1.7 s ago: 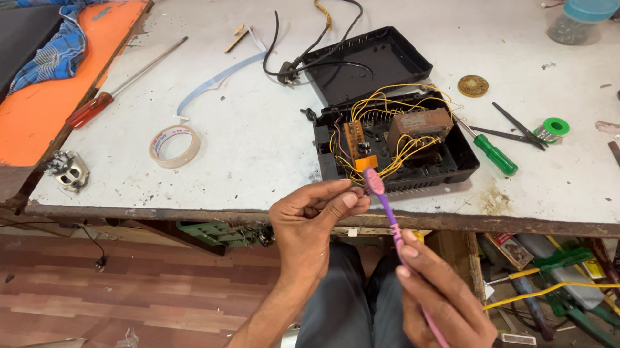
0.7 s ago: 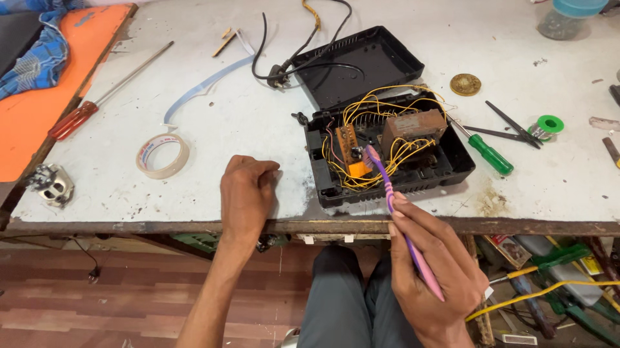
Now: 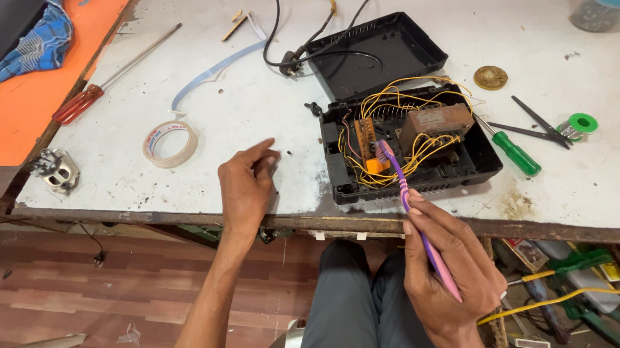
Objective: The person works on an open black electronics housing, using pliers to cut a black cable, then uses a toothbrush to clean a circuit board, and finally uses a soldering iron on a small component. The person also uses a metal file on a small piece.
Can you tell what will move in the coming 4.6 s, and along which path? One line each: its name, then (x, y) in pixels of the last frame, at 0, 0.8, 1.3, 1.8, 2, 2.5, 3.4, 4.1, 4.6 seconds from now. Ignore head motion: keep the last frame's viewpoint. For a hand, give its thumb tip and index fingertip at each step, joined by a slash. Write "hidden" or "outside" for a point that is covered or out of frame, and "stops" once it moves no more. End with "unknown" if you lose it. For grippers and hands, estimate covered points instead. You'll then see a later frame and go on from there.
pink and purple toothbrush: (413, 215) (409, 214) (389, 215) (361, 218) (359, 209) (362, 207) (357, 205) (364, 207) (360, 223)
brown circuit board with orange relay: (369, 145) (369, 144) (357, 142) stops
left hand: (265, 163)/(272, 141) (350, 145)/(379, 122) (350, 155)/(383, 116) (345, 151)/(370, 120) stops
right hand: (411, 214)/(416, 207) (402, 219)/(410, 210) (384, 230)/(391, 222) (353, 222)/(354, 211) (356, 220)/(356, 208) (356, 217)/(358, 205) (354, 211)/(354, 199) (362, 231)/(370, 212) (371, 234)/(380, 210)

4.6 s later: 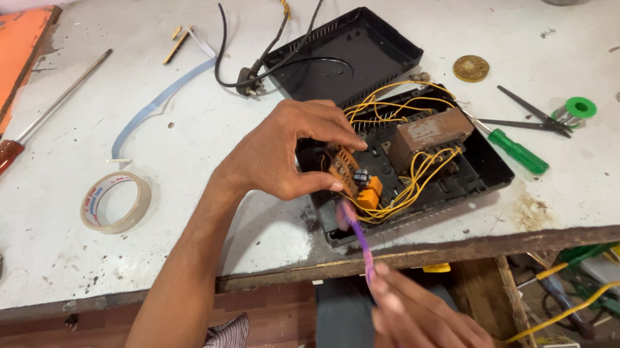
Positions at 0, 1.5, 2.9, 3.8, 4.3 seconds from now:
pink and purple toothbrush: (372, 277) (387, 280) (418, 255) (383, 253) (382, 254)
left hand: (337, 188)/(361, 147) (338, 184)/(360, 143) (341, 190)/(370, 138) stops
right hand: (388, 288)/(395, 260) (420, 321)/(410, 290) (419, 283)/(426, 265) (382, 288)/(418, 268) (384, 286)/(406, 262)

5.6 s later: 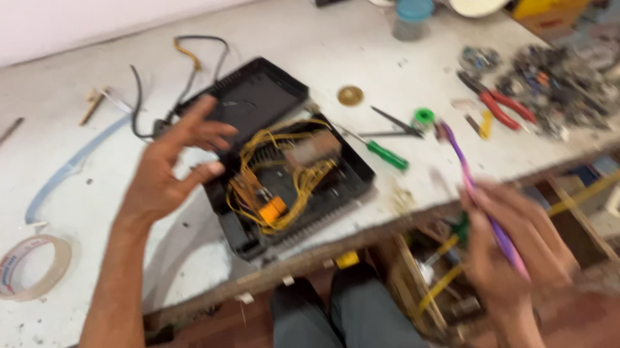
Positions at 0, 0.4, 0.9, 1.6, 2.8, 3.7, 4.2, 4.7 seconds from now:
pink and purple toothbrush: (475, 196) (434, 119) (449, 124) stops
tiny black electronic component: (185, 224) (185, 224) (185, 224) (185, 224) (185, 224) (185, 224) (162, 221) (177, 265)
left hand: (223, 168)/(209, 101) (154, 215)/(146, 175) (143, 206)/(143, 191) (145, 209)/(144, 197) (147, 211)/(146, 200) (160, 215)/(165, 198) (170, 211)/(173, 206) (193, 247)/(189, 230)
right hand: (474, 210)/(474, 197) (479, 155)/(445, 121) (501, 244)/(485, 230) (484, 220)/(487, 195) (474, 237)/(482, 216) unknown

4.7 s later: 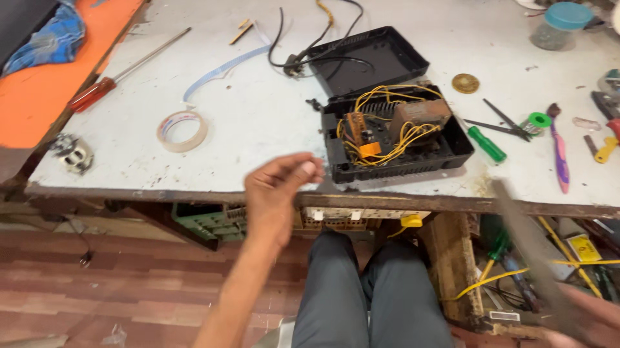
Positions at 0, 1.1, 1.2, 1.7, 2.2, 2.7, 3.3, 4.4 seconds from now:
tiny black electronic component: (318, 164) (355, 217) (356, 218) (358, 219) (356, 221) (300, 169) (291, 163) (294, 164)
flat metal file: (535, 259) (388, 242) (388, 242) (386, 240) (385, 235) (345, 197) (323, 195) (322, 193)
left hand: (311, 169)/(311, 156) (348, 224)/(348, 206) (348, 223)/(348, 208) (350, 225)/(350, 209) (350, 225)/(345, 205) (297, 173)/(293, 160) (288, 167)/(286, 157) (293, 169)/(290, 159)
right hand: (540, 325)/(556, 295) (387, 300)/(401, 266) (389, 300)/(404, 267) (386, 295)/(402, 266) (384, 291)/(398, 262) (337, 242)/(350, 201) (316, 234)/(321, 198) (316, 228)/(322, 188)

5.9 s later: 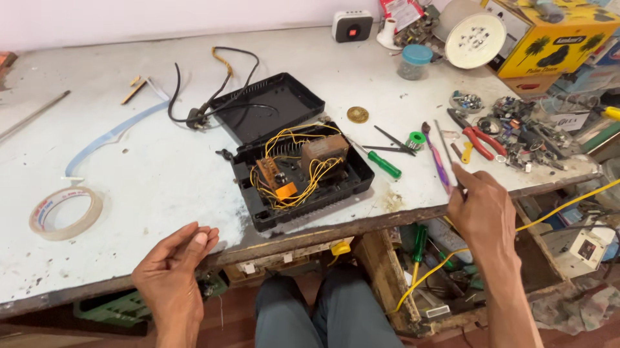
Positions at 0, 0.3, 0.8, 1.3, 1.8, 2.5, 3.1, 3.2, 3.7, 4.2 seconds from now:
tiny black electronic component: (205, 230) (199, 232) (208, 171) (252, 99) (259, 108) (265, 109) (266, 110) (267, 110) (265, 111) (270, 115)
round golden flux tin: (357, 114) (357, 114) (363, 116) (344, 77) (284, 95) (278, 109) stops
left hand: (202, 234)/(196, 223) (197, 236)/(191, 223) (203, 173)/(202, 167) (247, 102)/(250, 94) (254, 111)/(259, 105) (262, 118)/(261, 99) (262, 120)/(262, 101) (263, 120)/(263, 103) (263, 119)/(261, 101) (263, 121)/(267, 111)
right hand: (456, 189)/(454, 163) (456, 184)/(455, 166) (366, 122)/(370, 93) (343, 89)/(348, 54) (291, 118)/(282, 60) (282, 138)/(287, 61) (281, 140)/(290, 65) stops

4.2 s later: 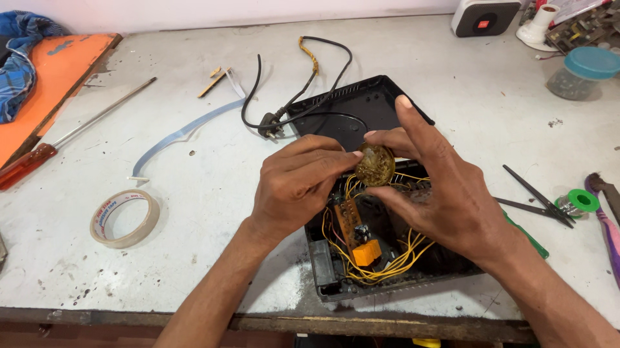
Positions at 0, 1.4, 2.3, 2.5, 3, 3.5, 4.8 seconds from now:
tiny black electronic component: (360, 159) (334, 146) (313, 142) (311, 142) (309, 139) (311, 139) (318, 146)
round golden flux tin: (374, 165) (466, 102) (504, 150) stops
green solder wire spool: (577, 203) (577, 203) (577, 203) (585, 192) (520, 251) (517, 245) (517, 240)
left hand: (348, 164)/(356, 154) (329, 151)/(326, 130) (310, 142)/(310, 134) (308, 139)/(308, 132) (309, 136)/(308, 129) (308, 140)/(308, 131) (314, 147)/(311, 145)
right hand: (370, 197)/(404, 102) (456, 134)/(541, 41) (604, 206)/(594, 171) (579, 200)/(571, 171) (511, 260)/(514, 235) (566, 282)/(519, 232) outside

